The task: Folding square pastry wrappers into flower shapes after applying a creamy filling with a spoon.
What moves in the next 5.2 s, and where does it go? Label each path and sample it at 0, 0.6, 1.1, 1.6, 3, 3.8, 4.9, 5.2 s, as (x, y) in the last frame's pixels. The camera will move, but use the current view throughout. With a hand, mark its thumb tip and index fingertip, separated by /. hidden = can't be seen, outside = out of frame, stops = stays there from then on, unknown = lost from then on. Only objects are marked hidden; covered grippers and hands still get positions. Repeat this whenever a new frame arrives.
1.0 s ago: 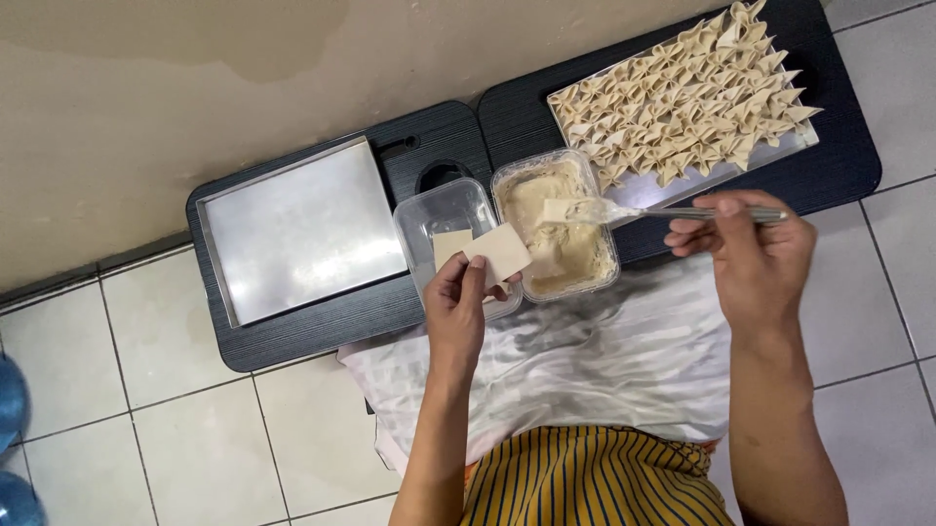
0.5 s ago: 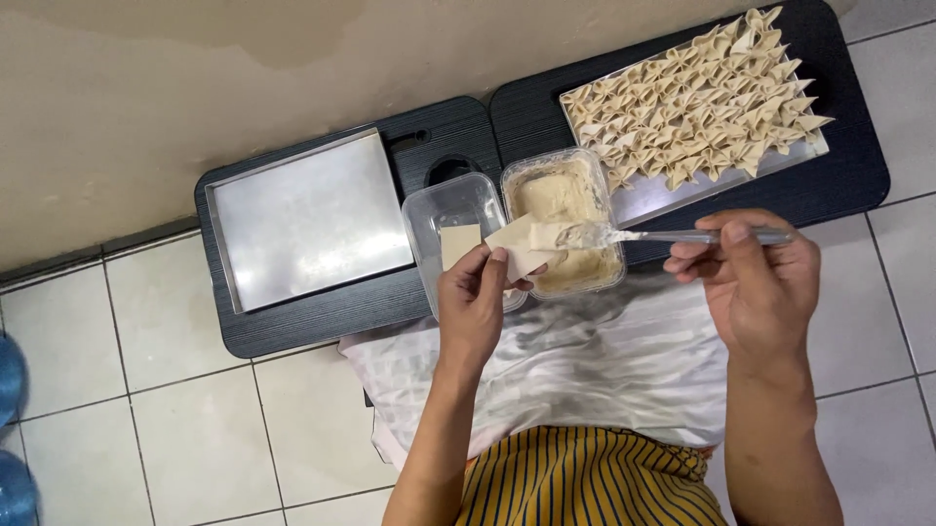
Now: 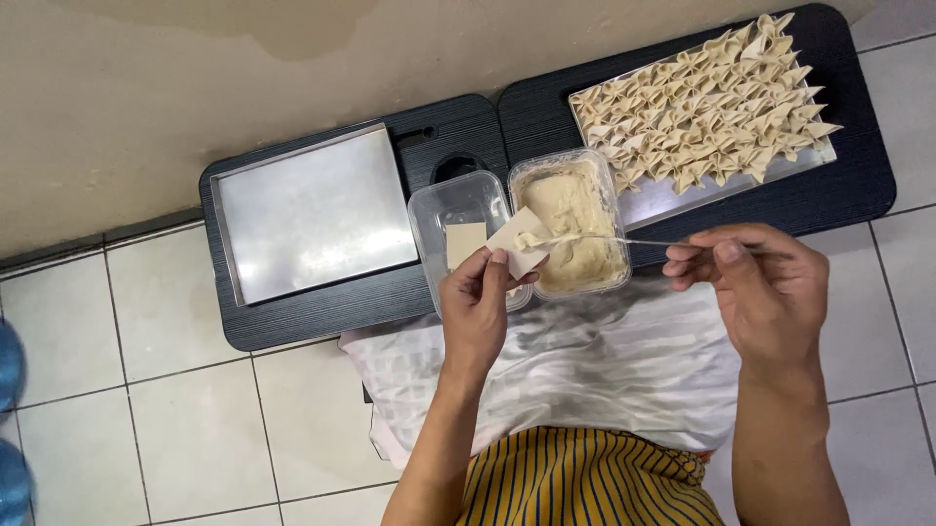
metal fork-like spoon: (655, 244) (652, 289) (660, 287) (647, 277) (665, 298) (661, 293) stops
left hand: (501, 252)/(521, 273) (510, 265)/(523, 243) (507, 262)/(525, 248) (507, 266)/(526, 255) (511, 268)/(534, 282) (506, 264)/(531, 289) (513, 275)/(527, 256) (505, 265)/(523, 298)
right hand: (724, 247)/(704, 241) (687, 318)/(682, 286) (701, 306)/(694, 288) (682, 304)/(673, 274) (684, 326)/(684, 305) (685, 320)/(671, 308) (678, 327)/(666, 309) (682, 320)/(663, 288)

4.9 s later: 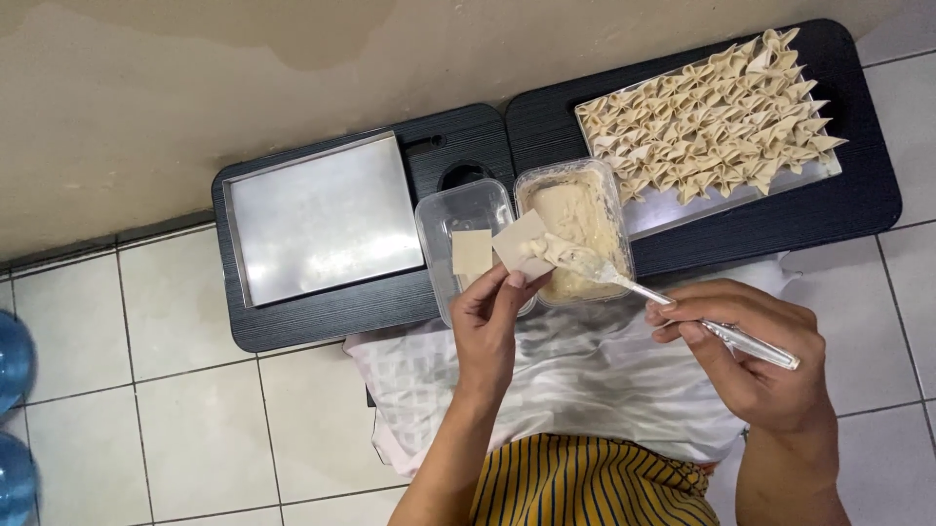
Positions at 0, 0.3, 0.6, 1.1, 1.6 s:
left hand: (519, 278)/(532, 259) (511, 267)/(528, 300) (518, 276)/(533, 266) (519, 265)/(539, 246) (511, 263)/(535, 262)
right hand: (683, 332)/(671, 314) (686, 325)/(667, 293) (685, 318)/(669, 304) (684, 323)/(663, 312) (695, 340)/(675, 330)

